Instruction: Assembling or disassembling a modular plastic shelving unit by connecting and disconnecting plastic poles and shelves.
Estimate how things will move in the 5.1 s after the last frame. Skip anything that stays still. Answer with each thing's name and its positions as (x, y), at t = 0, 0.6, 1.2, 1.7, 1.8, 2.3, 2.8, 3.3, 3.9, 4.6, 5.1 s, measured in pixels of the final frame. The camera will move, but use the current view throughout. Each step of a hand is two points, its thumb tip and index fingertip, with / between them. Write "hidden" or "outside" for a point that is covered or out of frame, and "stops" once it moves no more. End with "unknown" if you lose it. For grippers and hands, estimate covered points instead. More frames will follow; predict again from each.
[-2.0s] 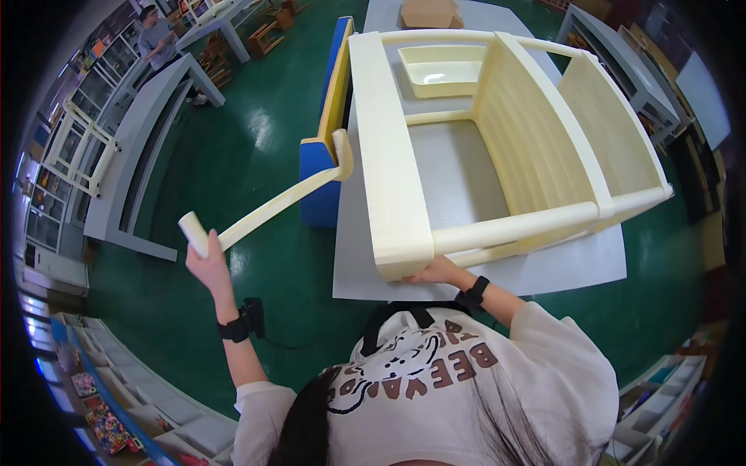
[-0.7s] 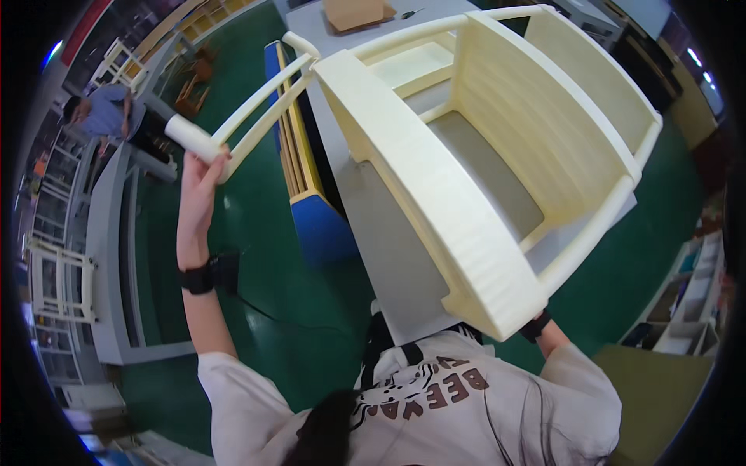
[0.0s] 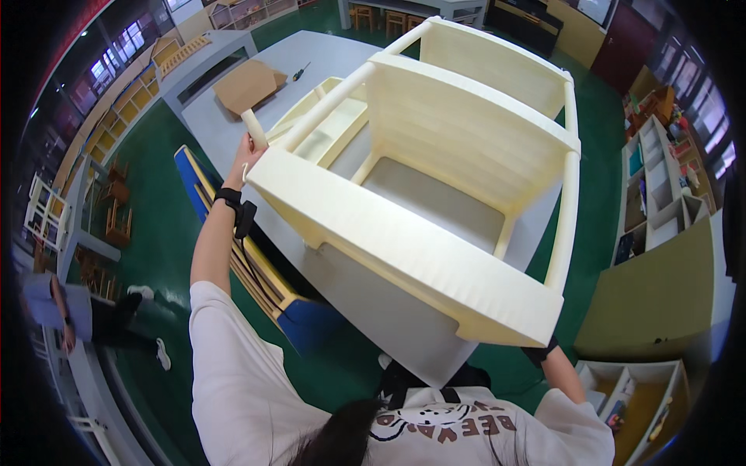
cream plastic cart handle: (291, 121) (330, 122) (328, 145) stops
cream shelving cart frame: (460, 146) (466, 141) (463, 136) (522, 156) (513, 148) (517, 156) (517, 159) (488, 153) (578, 146) (433, 132) (431, 132)
cream top shelf tray: (396, 256) (402, 246) (394, 237) (487, 266) (462, 267) (456, 262) (472, 248) (503, 248) (528, 261) (376, 247) (372, 228)
left hand: (269, 146)/(260, 133) (288, 151)/(289, 149) (209, 158)/(215, 145) (513, 352)/(500, 285) (507, 332)/(500, 271) (502, 280)/(481, 276) (478, 269)/(465, 281) (474, 283)/(469, 279) (227, 232)/(215, 213) (256, 142)/(253, 141) (253, 131)/(252, 137)
right hand: (497, 324)/(499, 301) (504, 325)/(507, 306) (475, 308)/(474, 292) (509, 287)/(507, 254) (501, 295)/(493, 264) (498, 299)/(497, 258) (493, 295)/(500, 253) (491, 290)/(489, 275) (607, 115)/(593, 91) (284, 153)/(267, 134) (268, 151)/(282, 140)

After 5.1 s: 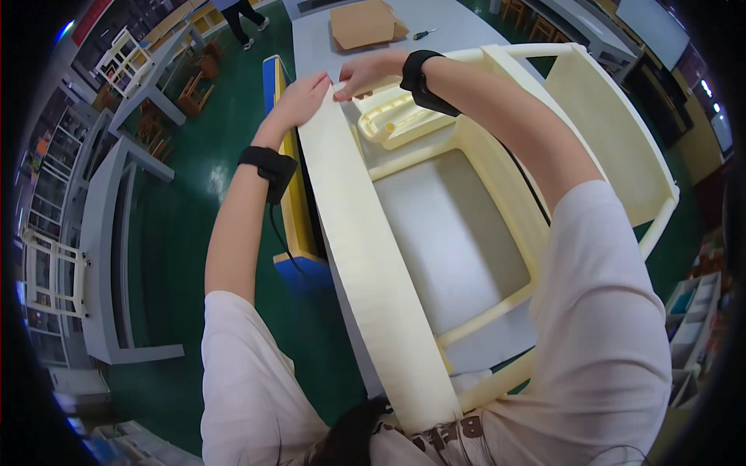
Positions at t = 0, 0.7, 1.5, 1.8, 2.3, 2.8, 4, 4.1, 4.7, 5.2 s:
cream shelving cart frame: (513, 169) (516, 176) (511, 196) (506, 203) (507, 191) (506, 171) (527, 198) (512, 193) (526, 189) (543, 204)
cream top shelf tray: (367, 256) (367, 271) (379, 274) (382, 277) (371, 274) (371, 271) (364, 292) (363, 291) (370, 287) (407, 291)
left hand: (328, 79)/(327, 83) (320, 81)/(322, 84) (313, 86)/(315, 91) (317, 86)/(318, 89) (313, 85)/(316, 85) (308, 132)/(297, 93) (304, 119)/(298, 107) (304, 123)/(299, 110) (318, 129)/(315, 116) (314, 156)/(317, 142)
right hand: (333, 105)/(356, 99) (324, 110)/(356, 90) (324, 119)/(333, 98) (325, 125)/(340, 96) (323, 121)/(337, 94) (331, 113)/(343, 91) (319, 126)/(340, 94) (322, 122)/(330, 93) (588, 245)/(605, 192) (595, 315)/(642, 261)

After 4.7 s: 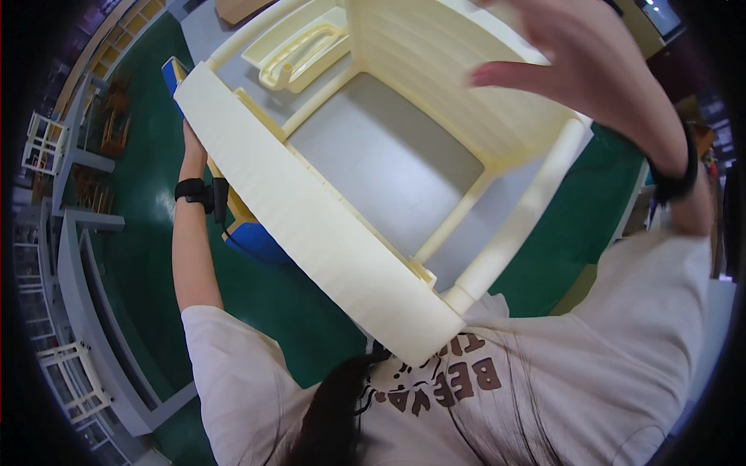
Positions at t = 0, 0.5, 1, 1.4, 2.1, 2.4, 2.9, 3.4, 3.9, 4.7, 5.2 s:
cream shelving cart frame: (437, 82) (455, 84) (446, 86) (457, 111) (440, 102) (440, 102) (440, 102) (384, 115) (342, 122) (269, 186) (316, 138)
cream top shelf tray: (309, 221) (347, 210) (394, 234) (400, 240) (380, 238) (380, 238) (380, 238) (379, 263) (391, 319) (404, 319) (364, 339)
left hand: (217, 103)/(212, 93) (222, 129)/(221, 115) (234, 187)/(231, 176) (230, 194)/(226, 185) (214, 203)/(227, 195) (221, 199)/(230, 192) (254, 171)/(263, 171) (274, 189)/(288, 188) (242, 173)/(253, 169) (136, 177)/(161, 176) (280, 198)/(282, 200)
right hand: (490, 76)/(486, 23) (548, 165)/(579, 102) (568, 156)/(579, 91) (633, 188)/(656, 139) (309, 319)/(302, 312) (271, 293)/(265, 287) (289, 237)/(299, 221) (315, 242)/(316, 224) (307, 274)/(314, 256) (317, 343)/(332, 347) (266, 351)/(278, 300)

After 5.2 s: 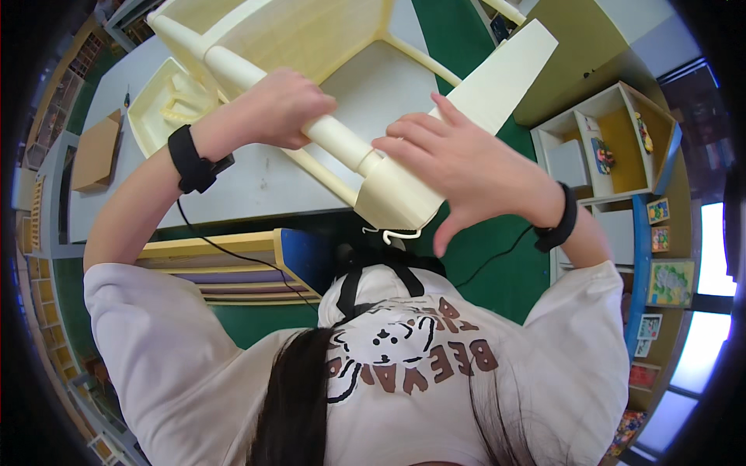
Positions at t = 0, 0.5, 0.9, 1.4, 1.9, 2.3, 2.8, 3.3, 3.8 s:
cream shelving cart frame: (297, 41) (290, 55) (294, 46) (302, 60) (298, 68) (310, 72) (345, 72) (370, 69) (398, 72)
cream top shelf tray: (460, 122) (460, 140) (463, 145) (459, 151) (470, 167) (490, 175) (513, 184) (530, 185) (537, 181)
left hand: (300, 131)/(307, 117) (304, 122)/(311, 108) (300, 128)/(307, 114) (293, 135)/(304, 120) (294, 138)/(308, 119) (328, 142)/(342, 124) (394, 141)/(406, 126) (428, 136)/(445, 122) (449, 131)/(466, 122)
right hand: (431, 226)/(394, 141) (439, 189)/(411, 160) (445, 202)/(422, 173) (499, 96)/(483, 58) (532, 118)/(510, 79) (546, 133)/(535, 95) (573, 147)/(567, 112) (589, 151)/(587, 122) (589, 153)/(586, 126)

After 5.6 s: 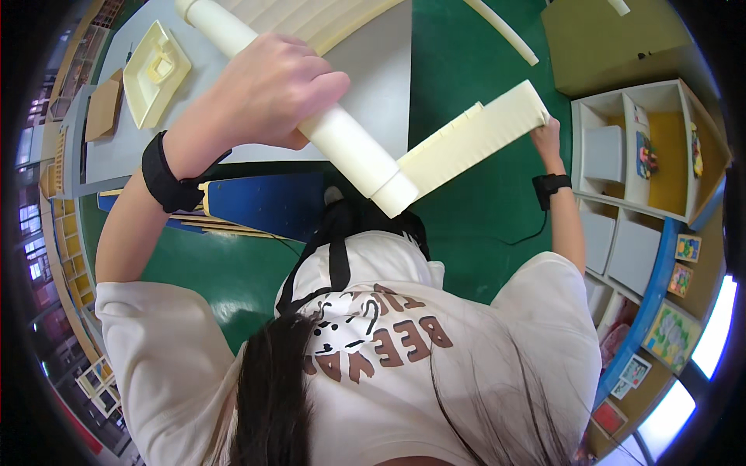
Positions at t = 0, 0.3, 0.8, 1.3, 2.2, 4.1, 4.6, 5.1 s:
cream shelving cart frame: (303, 21) (305, 21) (298, 25) (317, 36) (293, 27) outside outside outside
cream top shelf tray: (472, 140) (458, 149) (461, 151) (470, 163) (515, 159) (596, 241) hidden hidden
left hand: (298, 117)/(317, 96) (291, 120)/(315, 97) (289, 119)/(315, 91) (293, 122)/(316, 88) (325, 100)/(339, 84) (345, 126)/(407, 51) (177, 232)/(181, 121) unknown
right hand: (529, 117)/(529, 100) (517, 119)/(519, 106) (512, 126)/(511, 116) (534, 148)/(533, 126) (551, 198)/(556, 167) (680, 314)/(700, 300) unknown

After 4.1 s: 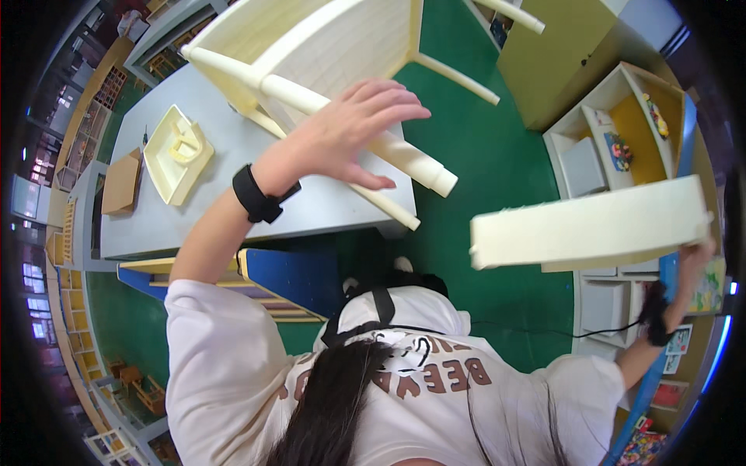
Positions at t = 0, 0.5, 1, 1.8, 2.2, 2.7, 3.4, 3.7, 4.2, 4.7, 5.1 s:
cream top shelf tray: (589, 227) hidden hidden (99, 215) (117, 185) (161, 173) (174, 162) (178, 159) (174, 152) (148, 167) (148, 167)
left hand: (387, 171)/(423, 113) (254, 259)/(276, 160) (119, 205)/(49, 163) (105, 276)/(103, 272) (105, 250)/(104, 246) (129, 230)/(132, 225) (157, 240)/(151, 226) (157, 241)/(148, 229) (153, 262)/(146, 245) (175, 255)/(177, 227) (215, 279)/(226, 236)

